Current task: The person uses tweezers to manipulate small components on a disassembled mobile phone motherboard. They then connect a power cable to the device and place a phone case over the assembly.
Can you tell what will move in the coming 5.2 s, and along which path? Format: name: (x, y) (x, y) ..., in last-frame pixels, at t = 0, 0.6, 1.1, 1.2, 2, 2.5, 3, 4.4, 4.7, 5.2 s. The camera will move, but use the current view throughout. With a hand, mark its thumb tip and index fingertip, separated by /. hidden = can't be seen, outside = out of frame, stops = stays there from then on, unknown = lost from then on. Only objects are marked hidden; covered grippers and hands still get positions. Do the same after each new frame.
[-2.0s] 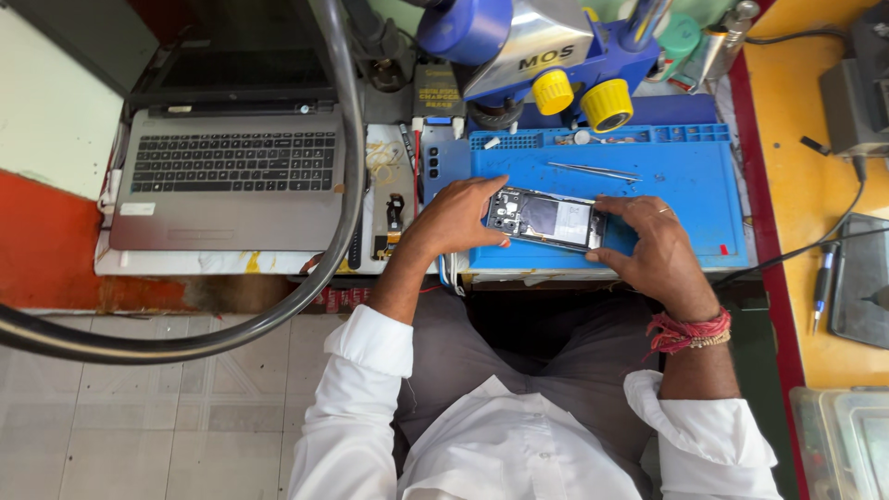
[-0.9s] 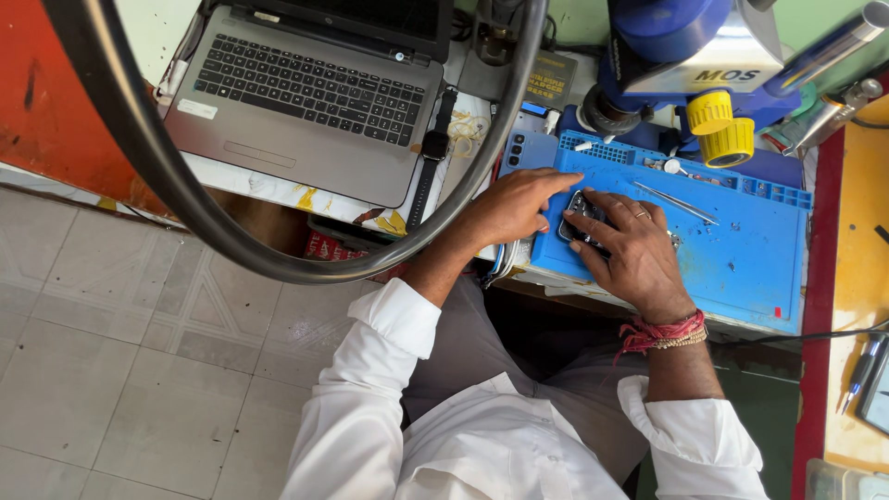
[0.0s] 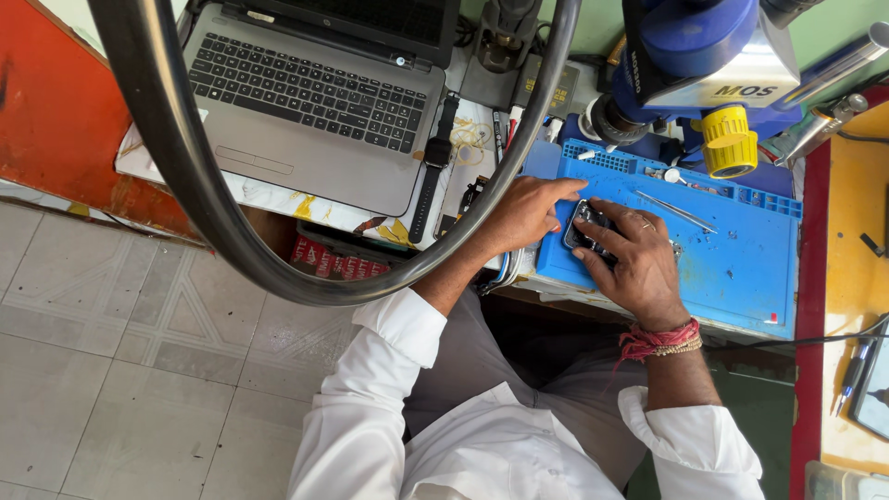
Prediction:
disassembled smartphone: (618, 236) (619, 238) (625, 240) (631, 237) (635, 239) (641, 232) (640, 228) (635, 219) (635, 216) (628, 219)
left hand: (559, 220)/(581, 179) (568, 242)/(595, 188) (589, 216)/(598, 190) (587, 240)/(598, 195) (586, 248)/(627, 185) (578, 239)/(609, 177) (587, 226)/(619, 173) (602, 193)/(635, 170) (605, 192)/(609, 186) (613, 190)/(606, 186)
right hand: (575, 255)/(579, 222) (576, 254)/(577, 226) (579, 248)/(610, 196) (587, 246)/(630, 187) (604, 253)/(645, 190) (595, 245)/(633, 187) (590, 239)/(624, 185) outside outside (849, 228)/outside

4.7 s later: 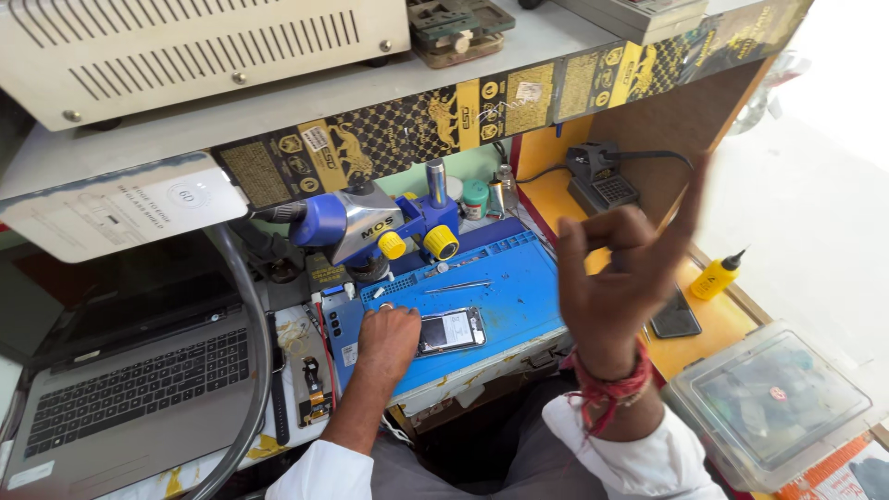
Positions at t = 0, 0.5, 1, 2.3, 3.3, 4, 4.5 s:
left hand: (406, 333)/(408, 326) (410, 327)/(409, 326) (412, 375)/(412, 335) (423, 373)/(414, 334) (428, 368)/(434, 331) (441, 345)/(432, 321) (447, 362)/(435, 335)
right hand: (572, 225)/(705, 179) (475, 291)/(496, 233) (440, 369)/(437, 320) (433, 361)/(435, 304) (516, 470)/(520, 450) (485, 418)/(493, 411) (554, 243)/(556, 241)

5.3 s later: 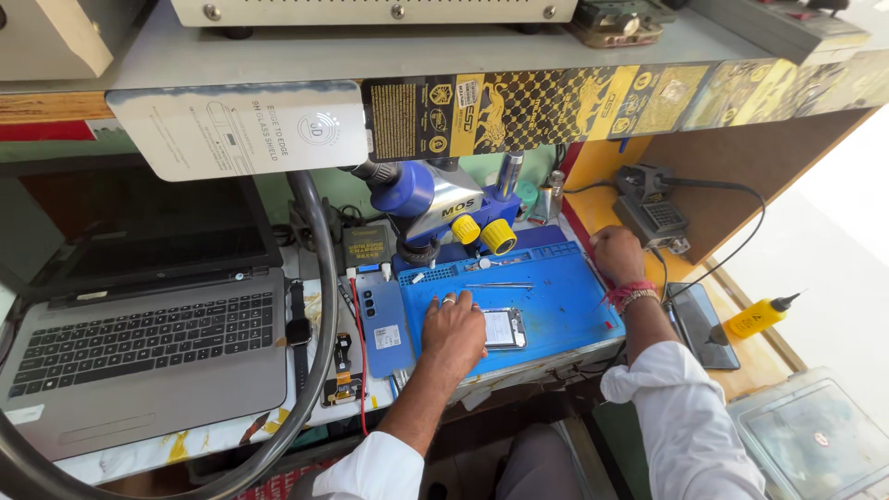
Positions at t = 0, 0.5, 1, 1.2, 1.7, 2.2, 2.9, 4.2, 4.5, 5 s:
thin metal pry tool: hidden (542, 295) (634, 55) outside hidden hidden outside outside outside (642, 131)
left hand: (481, 353)/(472, 314) (483, 351)/(473, 318) (473, 313)/(470, 313) (473, 316)/(470, 314) (473, 314)/(472, 308) (476, 307)/(474, 303) (475, 314)/(473, 303) (475, 321)/(474, 305) (473, 327)/(475, 304) (472, 335)/(475, 311)
right hand: (597, 234)/(598, 236) (580, 317)/(570, 310) (825, 62)/(811, 54) outside outside outside outside outside outside (693, 129)/(696, 119)

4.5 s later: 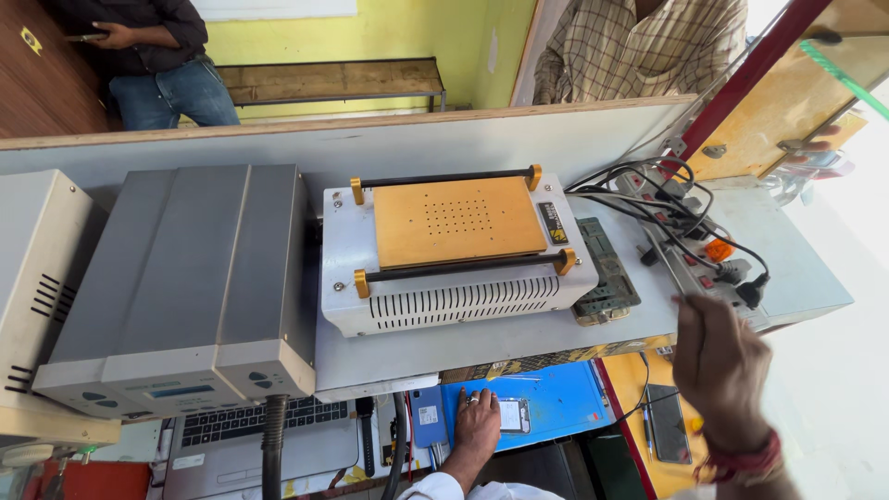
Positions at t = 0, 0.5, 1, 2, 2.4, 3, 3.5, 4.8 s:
thin metal pry tool: (674, 275) (593, 413) (529, 462) (534, 459) (553, 440) hidden hidden (497, 435)
left hand: (488, 414)/(491, 393) (487, 418)/(490, 397) (492, 413)/(490, 400) (495, 413)/(495, 399) (493, 420)/(496, 398) (484, 415)/(485, 399) (484, 418)/(486, 398) (490, 439)/(496, 393)
right hand: (688, 305)/(688, 301) (619, 421)/(620, 418) (552, 474)/(550, 465) (543, 466)/(546, 461) (571, 451)/(561, 442) (718, 312)/(703, 319) (643, 403)/(634, 401) (503, 439)/(498, 398)

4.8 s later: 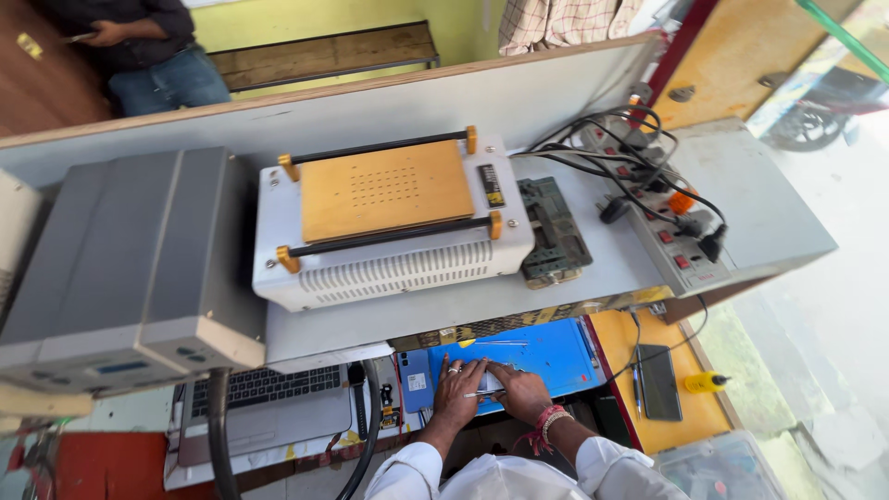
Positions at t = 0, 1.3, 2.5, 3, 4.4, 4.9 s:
thin metal pry tool: (488, 394) (506, 388) (504, 385) (546, 344) (559, 349) (559, 349)
right hand: (493, 398)/(487, 360) (506, 397)/(502, 355) (507, 394)/(501, 353) (552, 359)/(550, 351) outside (592, 499)/outside

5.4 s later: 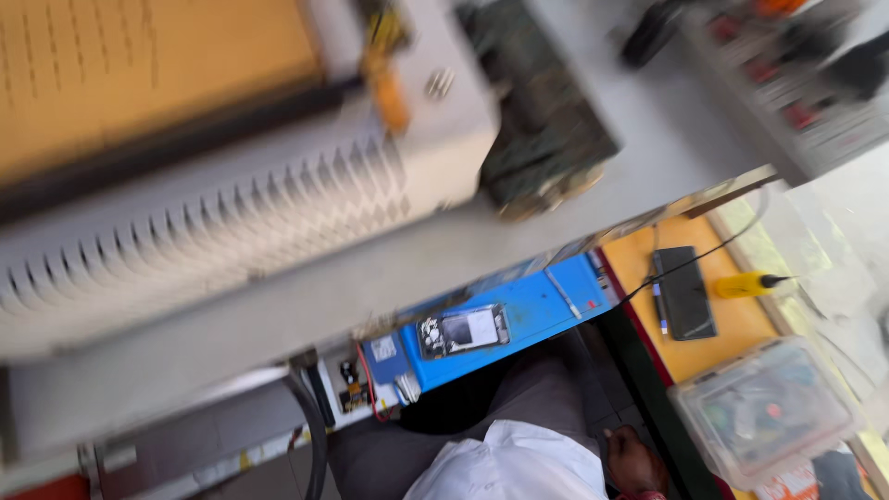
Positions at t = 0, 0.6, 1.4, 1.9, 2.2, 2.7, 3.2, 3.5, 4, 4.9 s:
disassembled smartphone: (463, 331) (463, 331) (470, 349) (461, 344) (455, 341) (447, 337) (450, 339) (445, 338) (449, 340) (435, 352)
left hand: (367, 487)/outside outside (490, 336)/(483, 305) (489, 334)/(481, 287) (490, 333)/(475, 279) (490, 332)/(472, 275) (475, 333)/(462, 275) (476, 335)/(459, 274) (470, 340)/(454, 277) (424, 337)/(396, 293)
right hand: (605, 422)/(613, 431) (599, 402)/(614, 411) (510, 344)/(509, 342) (500, 328)/(496, 306) (494, 331)/(495, 290) (496, 331)/(495, 288) (488, 333)/(484, 286) (485, 336)/(480, 290) (475, 337)/(472, 292) (461, 346)/(448, 299)

